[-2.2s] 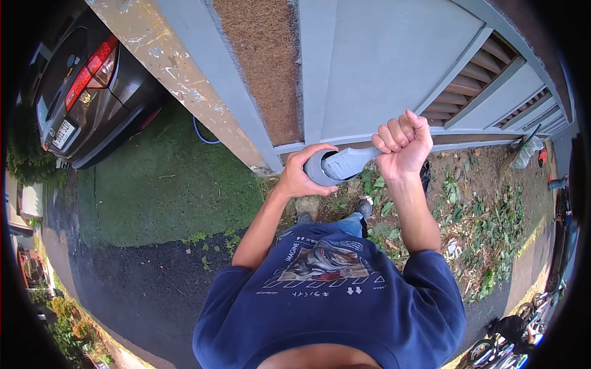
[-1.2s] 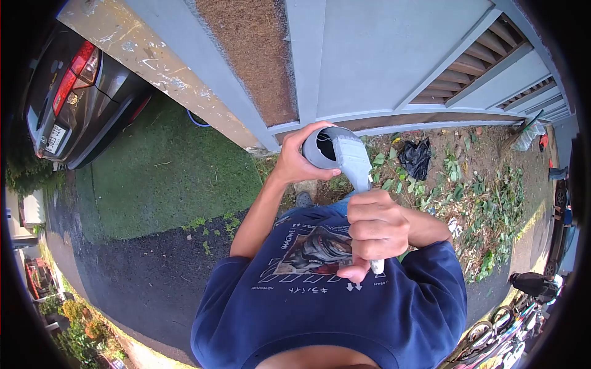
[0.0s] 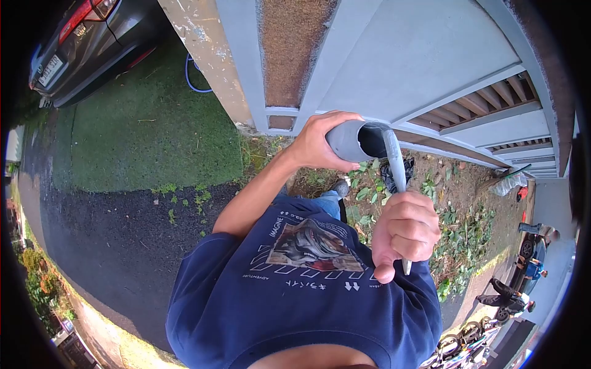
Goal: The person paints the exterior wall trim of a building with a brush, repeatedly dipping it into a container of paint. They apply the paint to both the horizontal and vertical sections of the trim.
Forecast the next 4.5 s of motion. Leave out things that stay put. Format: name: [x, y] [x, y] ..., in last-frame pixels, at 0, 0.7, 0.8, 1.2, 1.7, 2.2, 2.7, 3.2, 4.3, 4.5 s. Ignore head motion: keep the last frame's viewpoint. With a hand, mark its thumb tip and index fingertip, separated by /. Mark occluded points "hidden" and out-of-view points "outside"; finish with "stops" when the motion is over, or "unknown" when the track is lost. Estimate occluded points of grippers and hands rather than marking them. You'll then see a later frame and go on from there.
gray paint cup: [356, 141] [349, 142] [350, 142] [352, 142] [349, 140] [341, 152] [335, 153] [335, 156] stops
gray paintbrush: [397, 170] [392, 170] [392, 170] [388, 173] [394, 165] [391, 156] [385, 155] [386, 159] [383, 162] [383, 164]
left hand: [353, 166]/[362, 119] [349, 170]/[357, 122] [351, 172]/[359, 123] [353, 172]/[361, 123] [349, 168]/[353, 121] [343, 176]/[360, 135] [339, 176]/[355, 137] [338, 178]/[353, 140] [335, 183]/[355, 142] [335, 184]/[356, 143]
right hand: [380, 284]/[396, 235] [414, 298]/[413, 237] [388, 298]/[401, 240] [347, 281]/[379, 242] [392, 276]/[399, 229] [483, 145]/[455, 166] [459, 139]/[440, 161] [456, 142]/[443, 167] [427, 154]/[422, 154] [426, 155]/[422, 156]

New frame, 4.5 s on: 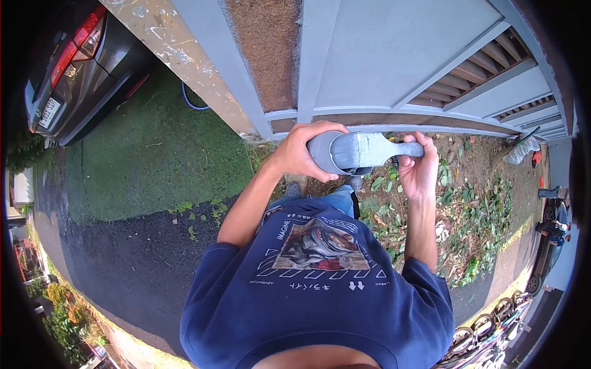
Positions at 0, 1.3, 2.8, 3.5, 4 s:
gray paint cup: [326, 152] [325, 130] [261, 119] [254, 133] [250, 144]
gray paintbrush: [379, 149] [397, 130] outside outside outside
left hand: [331, 177]/[345, 133] [339, 151]/[331, 108] [279, 133]/[261, 109] unknown
right hand: [422, 133]/[417, 134] [456, 133]/[435, 130] [483, 3]/outside outside outside

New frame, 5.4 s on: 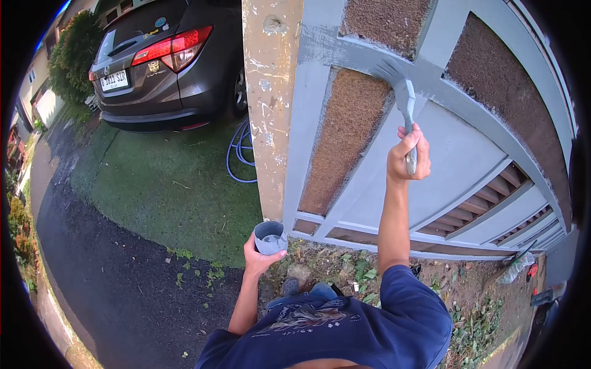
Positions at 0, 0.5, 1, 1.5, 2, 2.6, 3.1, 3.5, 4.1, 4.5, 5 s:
gray paint cup: [271, 238] [297, 245] [302, 243] [295, 219] [259, 222] [235, 225] [246, 225] [252, 225] [261, 224] [268, 225] [277, 226]
gray paintbrush: [405, 103] [344, 75] [414, 144] [386, 254] [342, 258] [303, 243] [414, 121] [353, 92] [345, 98] [456, 144] [402, 121]
left hand: [285, 252]/[271, 229] [315, 260]/[297, 234] [317, 257]/[299, 235] [305, 233]/[290, 205] [264, 238]/[259, 211] [241, 241]/[237, 216] [254, 245]/[251, 216] unknown
right hand: [414, 129]/[414, 124] [337, 102]/[345, 96] [435, 145]/[426, 140] [400, 274]/[393, 268] [352, 283]/[344, 278] [297, 268]/[292, 263] [409, 156]/[417, 154] [356, 131]/[365, 126] [346, 133]/[354, 128] [448, 170]/[452, 169] [403, 155]/[411, 149]

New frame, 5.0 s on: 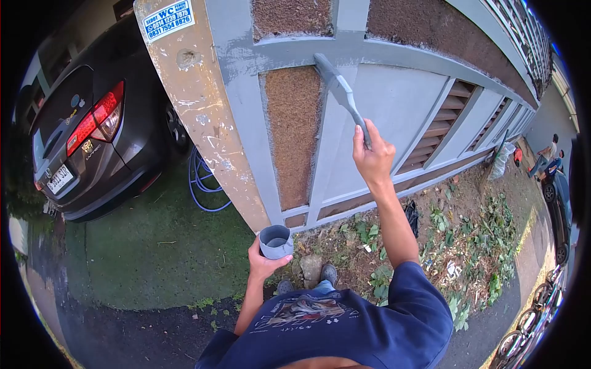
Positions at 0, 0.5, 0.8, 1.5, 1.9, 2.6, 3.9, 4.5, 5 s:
gray paint cup: [278, 240] [285, 237] [290, 238] [298, 240] [274, 256] [258, 264] [237, 261] [226, 245] [246, 252]
gray paintbrush: [345, 97] [366, 89] [355, 88] [370, 86] [271, 96] [279, 92] [297, 87] [249, 241] [248, 255]
right hand: [359, 127]/[364, 119] [373, 120]/[379, 111] [374, 120]/[378, 109] [385, 115]/[390, 101] [295, 122]/[292, 107] [287, 123]/[293, 115] [310, 121]/[315, 115] [295, 246]/[282, 231] [285, 253]/[279, 244]

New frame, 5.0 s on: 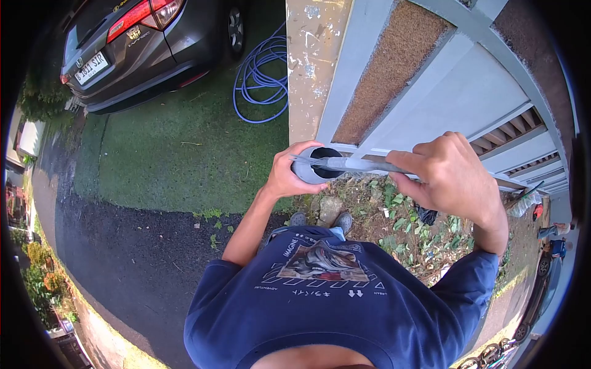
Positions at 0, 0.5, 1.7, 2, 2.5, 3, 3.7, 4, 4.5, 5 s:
gray paint cup: [317, 166] [320, 168] [375, 177] [382, 179] [382, 178] [379, 173] [374, 172] [375, 171] [370, 168] [368, 168]
gray paintbrush: [356, 164] [377, 165] [417, 188] [430, 185] [430, 185] [431, 183] [428, 183] [426, 181] [416, 178] [415, 182]
left hand: [322, 185]/[320, 146] [326, 187]/[321, 147] [375, 199]/[385, 161] [382, 201]/[392, 165] [379, 203]/[388, 167] [378, 197]/[385, 162] [374, 194]/[380, 161] [377, 193]/[383, 158] [372, 188]/[376, 150] [369, 188]/[373, 150]
right hand: [405, 176]/[402, 164] [429, 180]/[423, 164] [441, 202]/[445, 199] [446, 209]/[452, 208] [444, 209]/[449, 206] [443, 212]/[450, 207] [440, 207]/[447, 202] [444, 207]/[448, 206] [435, 208]/[444, 195] [443, 211]/[449, 198]

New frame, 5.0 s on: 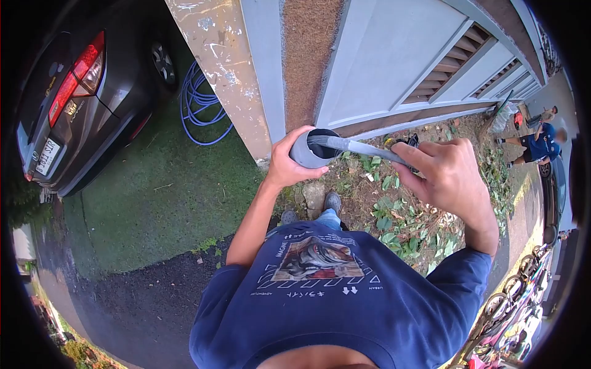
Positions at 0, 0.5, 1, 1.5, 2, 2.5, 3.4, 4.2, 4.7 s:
gray paint cup: [315, 149] [307, 147] [305, 140] [299, 113] [332, 86] [324, 94] [283, 139] [250, 169] [246, 177]
gray paintbrush: [357, 148] [368, 137] [367, 119] [372, 79] outside [459, 10] outside outside outside
left hand: [324, 168]/[314, 130] [320, 167]/[308, 126] [319, 161]/[302, 120] [314, 135]/[297, 100] [349, 106]/[333, 77] [344, 108]/[324, 88] [300, 152]/[280, 131] [272, 180]/[249, 161] [265, 186]/[243, 169]
right hand: [403, 166]/[403, 150] [409, 149]/[410, 135] [413, 135]/[413, 124] [419, 97]/[418, 90] [447, 19]/[447, 19] [472, 31]/[476, 34] [415, 16]/[418, 15] [348, 10]/[351, 5] [287, 21]/[291, 14]

